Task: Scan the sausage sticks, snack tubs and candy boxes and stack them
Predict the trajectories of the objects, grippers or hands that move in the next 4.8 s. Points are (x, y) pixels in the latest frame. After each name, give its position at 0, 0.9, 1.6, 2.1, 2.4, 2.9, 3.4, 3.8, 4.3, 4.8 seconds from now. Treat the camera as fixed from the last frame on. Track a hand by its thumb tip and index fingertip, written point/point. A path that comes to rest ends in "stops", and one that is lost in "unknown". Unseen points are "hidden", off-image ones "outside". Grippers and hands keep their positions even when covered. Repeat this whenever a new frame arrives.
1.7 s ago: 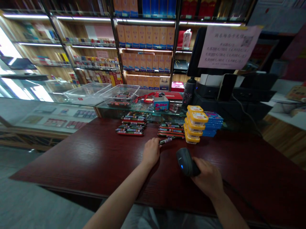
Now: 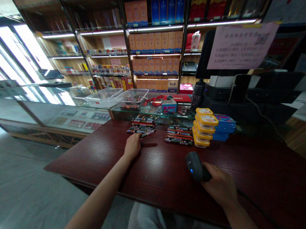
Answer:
dark handheld barcode scanner: (196, 167) (200, 161) (199, 164) (201, 167) (200, 167) (200, 169) (200, 169) (199, 170) (195, 171) (187, 171)
dark wrapped sausage stick: (145, 134) (173, 142) (174, 143) (181, 144) stops
dark wrapped sausage stick: (139, 132) (139, 132) (139, 132) (139, 132) (139, 132) (139, 132) (139, 134) (164, 133) (165, 136) (164, 137)
left hand: (141, 138)/(142, 135) (169, 147)/(170, 143) (170, 148)/(171, 144) (177, 146)/(178, 142) (176, 146)/(176, 141) (137, 135)/(138, 130) (135, 136)/(135, 136) (161, 141)/(162, 136) (162, 145)/(164, 139) (162, 145)/(163, 140)
right hand: (205, 174)/(201, 166) (195, 170)/(195, 161) (206, 172)/(203, 164) (206, 174)/(204, 165) (207, 174)/(205, 166) (208, 175)/(204, 167) (207, 176)/(204, 167) (207, 176)/(203, 168) (202, 178)/(197, 170) (187, 181)/(183, 172)

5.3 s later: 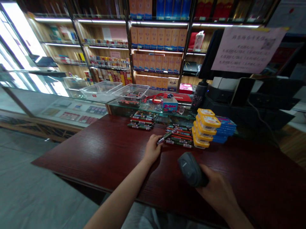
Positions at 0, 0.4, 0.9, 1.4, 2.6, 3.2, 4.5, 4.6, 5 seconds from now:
dark handheld barcode scanner: (192, 170) (199, 171) (200, 171) (199, 172) (197, 175) (189, 175) (202, 168) (202, 168) (200, 170)
dark wrapped sausage stick: (166, 137) (178, 147) stops
dark wrapped sausage stick: (139, 127) (139, 127) (139, 127) (140, 128) (160, 138) (161, 140) (176, 150) stops
left hand: (161, 143)/(164, 138) (169, 150)/(173, 146) (165, 146)/(165, 143) (144, 131)/(144, 128) (160, 138)/(163, 138) (160, 139)/(163, 140) (167, 149)/(164, 142) (168, 149)/(165, 142) (166, 146)/(162, 137)
right hand: (198, 179)/(193, 170) (208, 179)/(203, 169) (208, 178)/(204, 170) (207, 179)/(203, 170) (205, 182)/(198, 173) (191, 186)/(187, 177) (207, 174)/(207, 166) (208, 174)/(207, 166) (206, 176)/(205, 169)

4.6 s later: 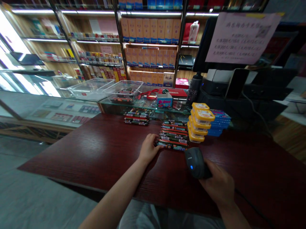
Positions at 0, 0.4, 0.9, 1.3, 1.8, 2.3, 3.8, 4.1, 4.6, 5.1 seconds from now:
dark handheld barcode scanner: (197, 163) (195, 165) (192, 167) (191, 166) (191, 165) (191, 166) (155, 158) (155, 158) (181, 167) (185, 169)
dark wrapped sausage stick: hidden hidden hidden (135, 115) (146, 127) (146, 132) (146, 136) (147, 136) (148, 134) (172, 150)
left hand: (162, 146)/(159, 139) (160, 143)/(157, 135) (132, 119)/(133, 116) (131, 117)/(133, 117) (144, 132)/(144, 131) (144, 139)/(144, 133) (143, 137)/(148, 135) (143, 138)/(148, 134) (147, 142)/(147, 136) (163, 153)/(166, 148)
right hand: (202, 169)/(201, 161) (201, 171)/(199, 163) (198, 172)/(196, 163) (198, 172)/(195, 163) (198, 171)/(195, 162) (198, 173)/(195, 164) (153, 169)/(153, 158) (153, 168)/(153, 158) (191, 173)/(185, 165) (194, 174)/(189, 165)

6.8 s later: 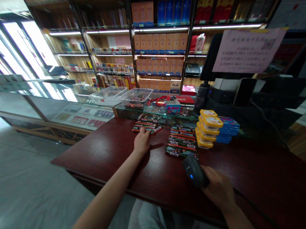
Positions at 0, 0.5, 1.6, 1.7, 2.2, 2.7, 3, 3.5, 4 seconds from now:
dark handheld barcode scanner: (195, 172) (193, 163) (192, 167) (192, 167) (194, 168) (195, 167) (194, 167) (194, 167) (189, 168)
dark wrapped sausage stick: (153, 132) (162, 138) (164, 137) (167, 135) (182, 128) (183, 128) hidden hidden hidden
dark wrapped sausage stick: hidden (144, 131) (144, 131) (144, 131) (144, 131) (144, 131) (144, 131) (145, 134) (156, 133)
left hand: (148, 137)/(151, 132) (159, 143)/(160, 137) (160, 141)/(161, 139) (163, 138)/(164, 136) (180, 129)/(181, 127) (172, 130)/(174, 127) (148, 129)/(151, 128) (143, 134)/(144, 131) (154, 141)/(154, 136)
right hand: (204, 178)/(198, 168) (194, 173)/(191, 162) (200, 172)/(196, 164) (200, 172)/(196, 164) (199, 172)/(197, 164) (200, 172)/(198, 164) (202, 173)/(198, 164) (201, 172)/(197, 164) (197, 174)/(191, 165)

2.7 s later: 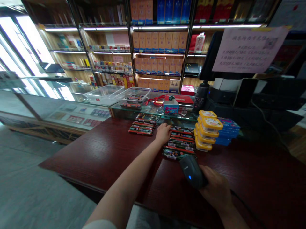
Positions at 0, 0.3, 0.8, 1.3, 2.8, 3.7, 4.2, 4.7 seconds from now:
dark handheld barcode scanner: (193, 172) (192, 172) (192, 171) (186, 172) (186, 172) (190, 171) stops
dark wrapped sausage stick: (141, 133) (141, 133) (141, 135) (153, 135) (165, 135) (176, 131) hidden hidden
dark wrapped sausage stick: hidden hidden hidden (141, 131) (141, 131) (141, 131) (140, 133) (152, 131)
left hand: (170, 131)/(172, 128) (144, 131)/(148, 129) (139, 135)/(140, 133) (150, 143)/(151, 138) (158, 141)/(161, 138) (167, 132)/(168, 129) (135, 133)/(136, 129) (147, 137)/(147, 136)
right hand: (198, 177)/(196, 169) (200, 178)/(197, 169) (200, 177)/(195, 169) (195, 179)/(189, 169) (194, 178)/(190, 168) (197, 177)/(193, 168) stops

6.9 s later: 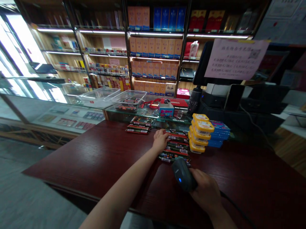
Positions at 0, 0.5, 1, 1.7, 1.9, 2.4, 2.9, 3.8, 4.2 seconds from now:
dark handheld barcode scanner: (184, 176) (184, 174) (185, 176) (183, 175) (180, 175) (176, 163) (177, 166) (185, 174) (186, 176)
dark wrapped sausage stick: (137, 131) (137, 131) (137, 132) (146, 139) (149, 141) (151, 143) (151, 143) (176, 139) (174, 140)
left hand: (168, 140)/(170, 136) (166, 139)/(164, 128) (140, 132)/(142, 128) (143, 144)/(143, 142) (146, 147)/(147, 144) (147, 148)/(148, 145) (147, 148)/(149, 145) (173, 143)/(177, 140) (162, 139)/(164, 136)
right hand: (192, 182)/(186, 172) (191, 181)/(187, 172) (192, 182)/(187, 173) (191, 182)/(186, 173) (189, 183)/(182, 174) (172, 173)/(172, 163) (179, 176)/(177, 165) (192, 179)/(189, 171) (192, 181)/(189, 172)

